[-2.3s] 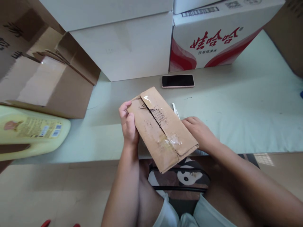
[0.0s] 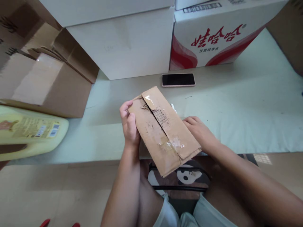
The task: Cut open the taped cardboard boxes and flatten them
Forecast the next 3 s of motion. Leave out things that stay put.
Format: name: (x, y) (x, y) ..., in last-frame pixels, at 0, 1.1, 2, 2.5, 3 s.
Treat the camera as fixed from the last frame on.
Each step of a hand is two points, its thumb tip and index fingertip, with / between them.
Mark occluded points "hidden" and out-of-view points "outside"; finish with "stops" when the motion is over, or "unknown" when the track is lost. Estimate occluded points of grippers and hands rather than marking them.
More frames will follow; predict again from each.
small brown taped cardboard box: (164, 131) (163, 131) (145, 135) stops
white utility knife: (174, 109) (174, 109) (176, 118) stops
left hand: (131, 113)/(131, 104) (131, 112)/(131, 104) (114, 113)/(117, 104) (111, 111)/(113, 104) (112, 110)/(115, 104)
right hand: (180, 130)/(174, 127) (179, 131)/(176, 130) (177, 138)/(171, 133) (177, 136)/(173, 138) (178, 135)/(175, 136)

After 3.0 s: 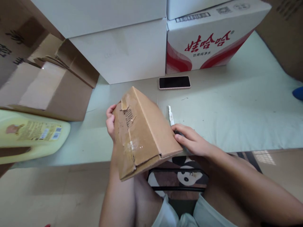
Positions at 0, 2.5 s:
right hand: (173, 135)/(171, 136) (177, 132)/(180, 138)

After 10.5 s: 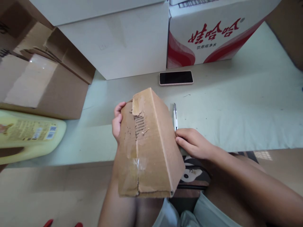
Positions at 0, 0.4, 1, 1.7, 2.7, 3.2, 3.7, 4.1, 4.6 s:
small brown taped cardboard box: (149, 144) (149, 144) (149, 144) (149, 146) (149, 146) (147, 143) (159, 127) (167, 114) (161, 109)
right hand: (174, 138)/(182, 144) (174, 138)/(182, 144) (174, 138)/(182, 144) (174, 139)/(182, 144) (174, 139)/(182, 145) (173, 138)/(182, 144) (188, 124)/(180, 124) (190, 116)/(190, 112) (195, 130)/(190, 103)

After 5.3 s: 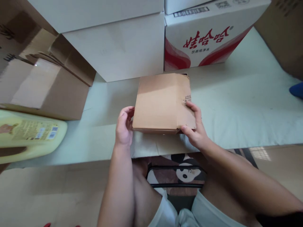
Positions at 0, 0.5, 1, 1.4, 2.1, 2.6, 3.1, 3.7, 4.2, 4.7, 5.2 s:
left hand: (127, 112)/(134, 109) (142, 128)/(137, 104) (142, 120)/(135, 107) (141, 117)/(136, 106) (148, 121)/(141, 108) (141, 122)/(144, 110) stops
right hand: (179, 126)/(186, 105) (184, 120)/(189, 102) (186, 118)/(189, 102) (186, 118)/(190, 101) (189, 117)/(190, 102) (186, 118)/(189, 103) stops

